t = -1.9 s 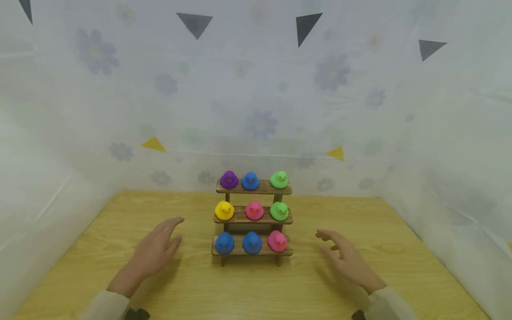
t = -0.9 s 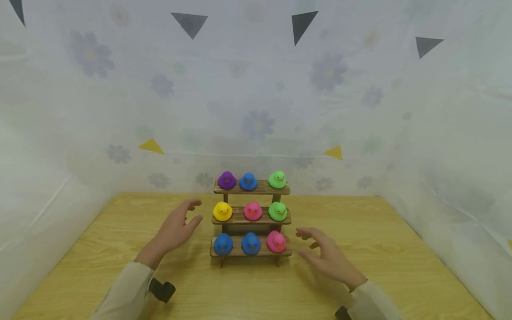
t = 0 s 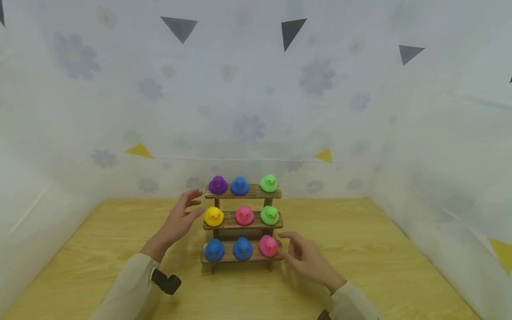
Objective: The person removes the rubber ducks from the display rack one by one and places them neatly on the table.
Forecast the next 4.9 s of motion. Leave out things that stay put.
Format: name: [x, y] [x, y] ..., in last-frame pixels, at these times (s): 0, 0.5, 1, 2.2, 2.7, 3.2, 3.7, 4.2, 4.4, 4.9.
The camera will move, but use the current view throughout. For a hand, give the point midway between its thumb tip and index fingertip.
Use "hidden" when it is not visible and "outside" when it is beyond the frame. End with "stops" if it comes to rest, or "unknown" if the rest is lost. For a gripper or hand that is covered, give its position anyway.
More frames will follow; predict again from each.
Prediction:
pink rubber duck: [268, 246] [268, 246] [268, 245] [268, 244] [274, 242] [282, 240] [290, 234] [297, 225] [298, 224] [300, 222]
left hand: [204, 198] [210, 191] [214, 189] stops
right hand: [281, 245] [273, 248] [268, 246] [269, 246] [274, 243] [281, 241] [289, 235] [297, 225] [298, 224] [301, 223]

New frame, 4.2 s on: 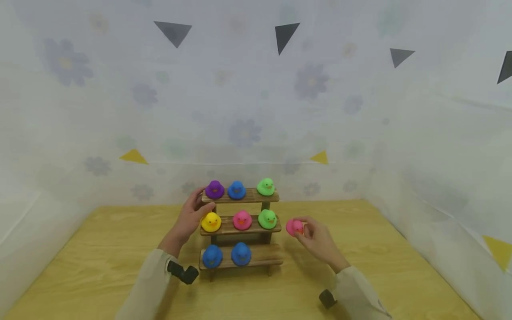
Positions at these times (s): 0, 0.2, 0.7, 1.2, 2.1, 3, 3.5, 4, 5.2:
right hand: [296, 228] [297, 227] [299, 226] [298, 221] [298, 222] [303, 217] [296, 212] [286, 229] [251, 248]

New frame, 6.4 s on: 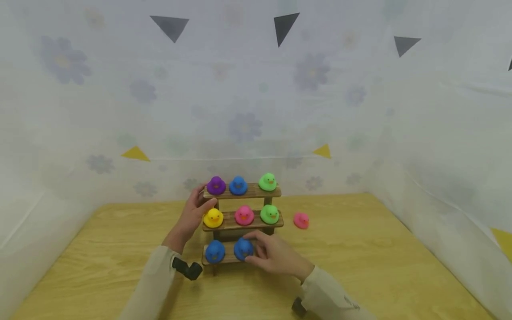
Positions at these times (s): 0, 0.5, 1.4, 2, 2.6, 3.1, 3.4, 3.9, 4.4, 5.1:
blue rubber duck: [243, 249] [243, 249] [243, 249] [250, 248] [263, 246] [274, 244] [282, 241] [297, 231] [302, 221] [313, 213]
right hand: [246, 251] [245, 251] [246, 249] [253, 248] [265, 246] [276, 243] [283, 241] [299, 231] [306, 220] [317, 213]

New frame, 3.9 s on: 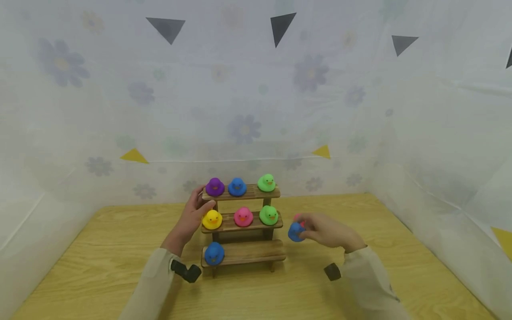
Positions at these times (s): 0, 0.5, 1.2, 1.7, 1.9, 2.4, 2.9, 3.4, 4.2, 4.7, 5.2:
blue rubber duck: [296, 232] [302, 222] [313, 213] [322, 218] [320, 220] [317, 220] stops
right hand: [298, 232] [305, 221] [316, 213] [325, 218] [323, 220] [321, 219] [321, 218] [323, 210] [307, 202] [295, 205] [275, 219]

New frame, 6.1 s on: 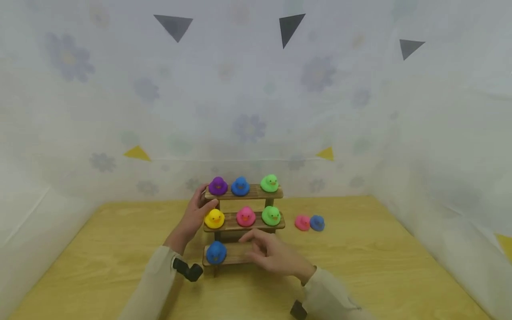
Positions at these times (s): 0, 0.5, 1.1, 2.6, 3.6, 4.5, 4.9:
blue rubber duck: [216, 253] [216, 253] [216, 254] [217, 253] [224, 250] [246, 246] [257, 245]
right hand: [244, 250] [231, 255] [219, 255] [218, 253] [225, 251] [247, 246] [258, 244]

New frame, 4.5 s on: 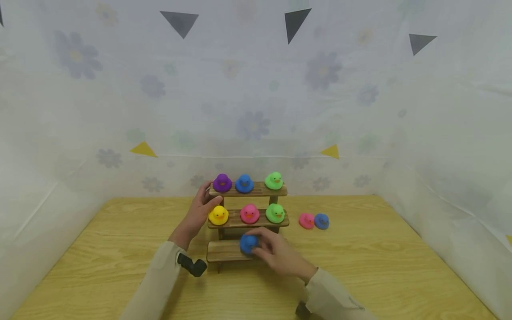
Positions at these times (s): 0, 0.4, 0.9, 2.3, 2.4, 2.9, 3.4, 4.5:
blue rubber duck: [249, 244] [260, 243] [273, 242] [321, 215] [325, 214] [333, 214] [336, 215] [337, 219]
right hand: [250, 243] [262, 242] [277, 241] [324, 215] [329, 214] [335, 213] [339, 214] [341, 215]

